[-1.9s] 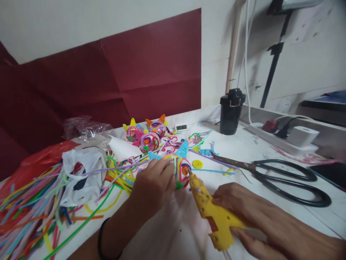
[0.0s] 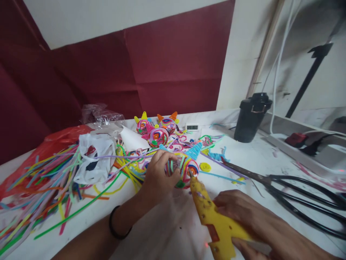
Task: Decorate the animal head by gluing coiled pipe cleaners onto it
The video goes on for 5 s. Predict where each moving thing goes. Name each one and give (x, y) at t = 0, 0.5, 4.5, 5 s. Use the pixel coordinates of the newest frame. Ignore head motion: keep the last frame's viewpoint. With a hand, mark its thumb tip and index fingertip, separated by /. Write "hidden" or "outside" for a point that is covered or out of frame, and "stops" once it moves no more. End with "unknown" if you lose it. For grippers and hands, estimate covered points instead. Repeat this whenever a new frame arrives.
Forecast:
colorful animal head with blue horns: (182, 169) (180, 170) (188, 178) (187, 178)
left hand: (174, 168)/(177, 163) (171, 171)/(176, 166) (191, 194)/(183, 167) (190, 193)/(182, 166)

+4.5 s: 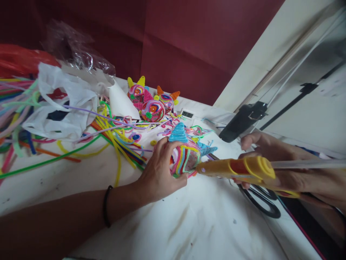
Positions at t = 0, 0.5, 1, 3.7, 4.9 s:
yellow hot glue gun: hidden hidden (254, 191) (233, 164) (246, 171)
left hand: (180, 173)/(182, 146) (179, 171)/(181, 145) (180, 167)/(180, 144) (176, 168)/(181, 143) (176, 166)/(180, 143)

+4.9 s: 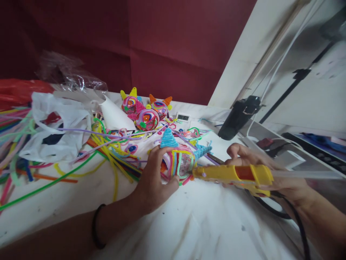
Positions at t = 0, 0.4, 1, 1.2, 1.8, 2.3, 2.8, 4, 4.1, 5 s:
yellow hot glue gun: (241, 176) (248, 218) (214, 207) (214, 213) stops
colorful animal head with blue horns: (177, 162) (177, 163) (176, 161) (176, 161) (173, 162) (171, 161) (170, 160) (172, 156) stops
left hand: (173, 175)/(173, 152) (172, 174)/(171, 150) (171, 171)/(166, 148) (171, 171)/(166, 148) (171, 170)/(168, 149) (169, 167)/(165, 145) (168, 164)/(166, 144) (172, 168)/(176, 158) (172, 168)/(176, 158) (167, 165)/(174, 157)
right hand: (262, 186)/(233, 158) (255, 230)/(253, 201) (227, 218)/(214, 201) (208, 187)/(193, 173) (179, 169)/(176, 162) (181, 166)/(175, 156) (180, 163)/(174, 156) (182, 160)/(173, 153) (183, 160)/(175, 154) (184, 159)/(184, 155)

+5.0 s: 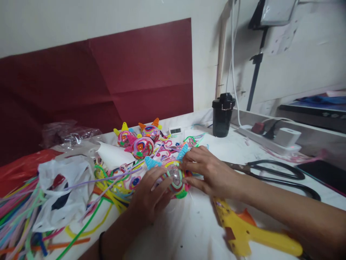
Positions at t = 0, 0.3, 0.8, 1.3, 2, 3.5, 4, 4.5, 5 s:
colorful animal head with blue horns: (171, 178) (171, 179) (171, 178) (172, 179) (170, 177) (164, 174) stops
left hand: (169, 191)/(172, 181) (170, 194)/(174, 183) (169, 194)/(176, 192) (170, 194)/(178, 193) (171, 193)/(177, 192) (167, 184)/(170, 183) (164, 187)/(170, 185) (164, 188)/(167, 183) (163, 189)/(170, 187)
right hand: (182, 179)/(182, 175) (184, 181)/(186, 181) (183, 182)/(185, 180) (183, 180)/(183, 179) (184, 181)/(184, 182) (175, 173)/(173, 174) (175, 171)/(174, 174) stops

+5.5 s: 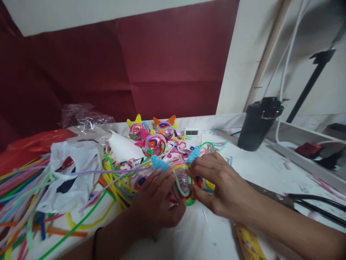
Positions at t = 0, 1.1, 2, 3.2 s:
left hand: (176, 199)/(183, 200) (177, 205)/(184, 202) (172, 202)/(183, 199) (153, 184)/(153, 192)
right hand: (193, 181)/(194, 186) (191, 185)/(191, 189) (193, 184)/(187, 179) (240, 205)/(246, 217)

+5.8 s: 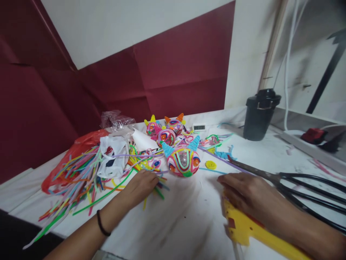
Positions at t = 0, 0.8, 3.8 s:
right hand: (227, 186)/(219, 188) (228, 186)/(220, 188) (181, 140)/(182, 139)

